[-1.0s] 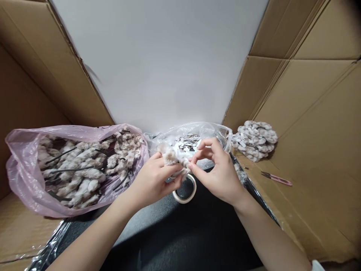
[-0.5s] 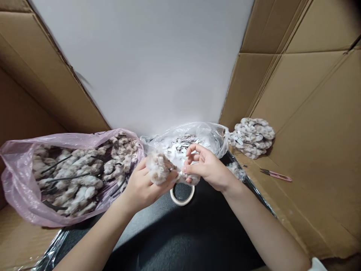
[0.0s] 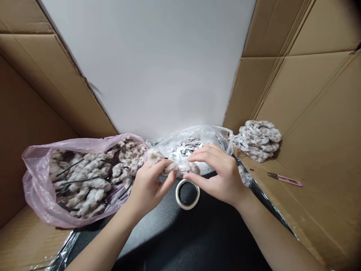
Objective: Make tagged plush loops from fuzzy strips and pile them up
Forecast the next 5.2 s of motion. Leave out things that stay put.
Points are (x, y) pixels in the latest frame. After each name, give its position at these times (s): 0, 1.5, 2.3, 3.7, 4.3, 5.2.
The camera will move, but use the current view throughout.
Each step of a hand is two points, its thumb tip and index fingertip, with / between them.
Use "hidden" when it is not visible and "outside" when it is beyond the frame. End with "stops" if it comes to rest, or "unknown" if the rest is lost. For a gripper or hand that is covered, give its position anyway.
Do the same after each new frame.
fuzzy white and brown plush loop: (170, 164) (167, 167) (169, 171) (169, 171) (171, 171) (171, 169)
left hand: (171, 170)/(172, 171) (174, 172)/(174, 177) (177, 178)/(175, 185) (176, 177)/(183, 175) (177, 180)/(184, 174) (179, 181)/(184, 157)
right hand: (186, 173)/(188, 164) (185, 173)/(188, 178) (186, 176)/(188, 177) (183, 175)/(190, 171) (186, 174)/(189, 187) (178, 173)/(182, 186)

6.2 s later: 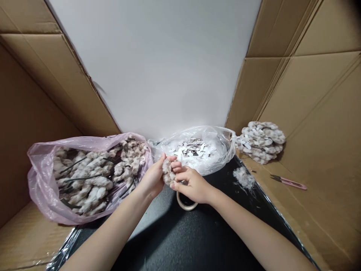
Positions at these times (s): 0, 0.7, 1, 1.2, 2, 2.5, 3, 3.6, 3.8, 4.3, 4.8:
fuzzy white and brown plush loop: (168, 172) (174, 190) (173, 190) (174, 190) (186, 191) (208, 197) (218, 188) (220, 180) (220, 180) (220, 183) (220, 183)
pink thread snips: (289, 182) (289, 182) (289, 182) (289, 182) (289, 182) (289, 182) (284, 172) (246, 193) stops
left hand: (168, 151)/(175, 159) (182, 162)/(192, 162) (183, 171)/(186, 157) (185, 170)/(191, 159) (195, 179)/(196, 189) (231, 198)/(224, 206) (236, 182)/(232, 194) (238, 184)/(235, 196) (237, 184)/(236, 196) (242, 189)/(239, 200) (243, 189)/(243, 202)
right hand: (169, 186)/(180, 193) (180, 172)/(181, 174) (182, 168)/(183, 170) (182, 165)/(185, 166) (206, 153)/(204, 152) (293, 188)/(295, 181) (283, 174)/(278, 177) (251, 194)/(249, 206) (253, 197)/(252, 208) (250, 196)/(249, 206) (249, 196)/(251, 208)

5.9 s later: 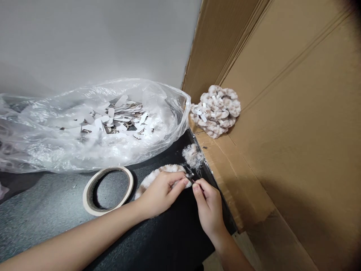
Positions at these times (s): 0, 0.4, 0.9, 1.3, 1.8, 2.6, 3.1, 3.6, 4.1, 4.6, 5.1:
fuzzy white and brown plush loop: (161, 175) (161, 174) (160, 175) (157, 190) (15, 270) outside outside (2, 248) outside outside outside
roll of white tape: (108, 191) (108, 191) (108, 191) (108, 191) (108, 191) (92, 216) (65, 232) (74, 218) (63, 219) (67, 208) (63, 221)
pink thread snips: (193, 181) (194, 182) (231, 170) (230, 181) stops
left hand: (188, 180)/(182, 193) (188, 179)/(180, 192) (186, 176)/(178, 191) (167, 183)/(172, 190) (39, 265)/(84, 190) (37, 238)/(64, 207) outside (71, 254)/(70, 238) (58, 257)/(59, 243) (54, 250)/(67, 233) (56, 263)/(60, 250)
right hand: (194, 184)/(194, 197) (197, 184)/(198, 199) (226, 171)/(226, 170) (210, 171)/(209, 161) outside/(34, 257) (72, 245)/(75, 243) (57, 253)/(88, 222) (86, 219)/(93, 221) (77, 232)/(91, 216) (81, 222)/(91, 221) (75, 236)/(94, 217)

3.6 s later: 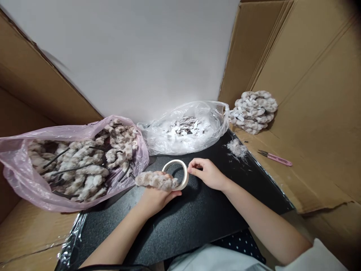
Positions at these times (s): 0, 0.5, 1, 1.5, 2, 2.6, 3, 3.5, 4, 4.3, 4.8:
fuzzy white and brown plush loop: (156, 180) (153, 179) (151, 175) (155, 179) (156, 174) (154, 166) (155, 166) (157, 166) (154, 165) (156, 166) (150, 172)
roll of white tape: (175, 175) (172, 173) (169, 172) (173, 174) (173, 175) (172, 176) (173, 176) (174, 176) (174, 176) (173, 182) (169, 183)
left hand: (179, 189)/(174, 186) (177, 186)/(173, 184) (173, 185)/(173, 183) (177, 188)/(174, 187) (177, 189)/(175, 190) (175, 186)/(166, 195) (174, 184)/(167, 196) (175, 186)/(170, 196) (172, 184)/(168, 194) (173, 191)/(166, 200) (166, 195)/(164, 200)
right hand: (186, 170)/(188, 173) (185, 173)/(188, 169) (186, 169)/(189, 171) (184, 175)/(188, 171) (185, 173)/(189, 177) (188, 168)/(194, 172) (187, 179)/(192, 168) (184, 178)/(186, 180) (186, 175)/(186, 178) (187, 173)/(187, 171) (180, 185)/(186, 174)

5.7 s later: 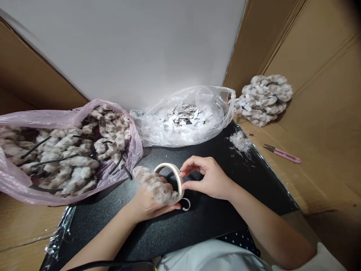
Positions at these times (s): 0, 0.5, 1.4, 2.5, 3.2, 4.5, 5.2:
fuzzy white and brown plush loop: (155, 185) (158, 180) (156, 161) (140, 155) (135, 153) (167, 184) (168, 186)
roll of white tape: (169, 184) (171, 183) (166, 177) (158, 163) (163, 166) (158, 167) (158, 167)
strip of white tape: hidden hidden hidden (177, 175) (199, 215) (182, 156) (174, 171)
left hand: (180, 202)/(176, 197) (179, 201)/(176, 197) (178, 185)/(169, 191) (161, 168)/(154, 179) (165, 161)/(159, 173) (170, 171)/(167, 162) (173, 176)/(171, 161)
right hand: (180, 189)/(181, 174) (184, 175)/(187, 169) (178, 185)/(182, 180) (193, 179)/(197, 185) (224, 199)/(223, 204) (193, 168)/(203, 174) (184, 172)/(198, 181)

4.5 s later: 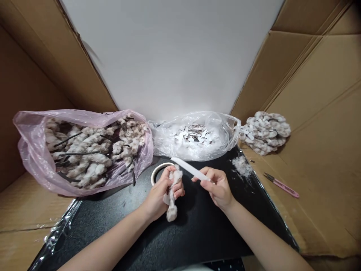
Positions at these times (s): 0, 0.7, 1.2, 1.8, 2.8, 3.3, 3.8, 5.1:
fuzzy white and brown plush loop: (173, 193) (173, 196) (170, 196) (184, 171) (203, 208) (205, 209) (204, 202) (199, 194)
strip of white tape: (191, 169) (180, 182) (179, 183) (192, 205) (191, 227) (193, 215) (193, 181) (190, 184)
left hand: (178, 181)/(176, 173) (180, 187)/(179, 173) (174, 176)/(177, 176) (189, 201)/(200, 198) (191, 201)/(194, 210) (190, 199)/(192, 211) (191, 200)/(193, 206) (194, 193)/(190, 204)
right hand: (200, 182)/(207, 190) (190, 184)/(200, 196) (187, 184)/(193, 193) (201, 164)/(197, 166) (194, 194)/(195, 193) (197, 201)/(196, 199) (192, 190)/(196, 177) (188, 197)/(194, 182)

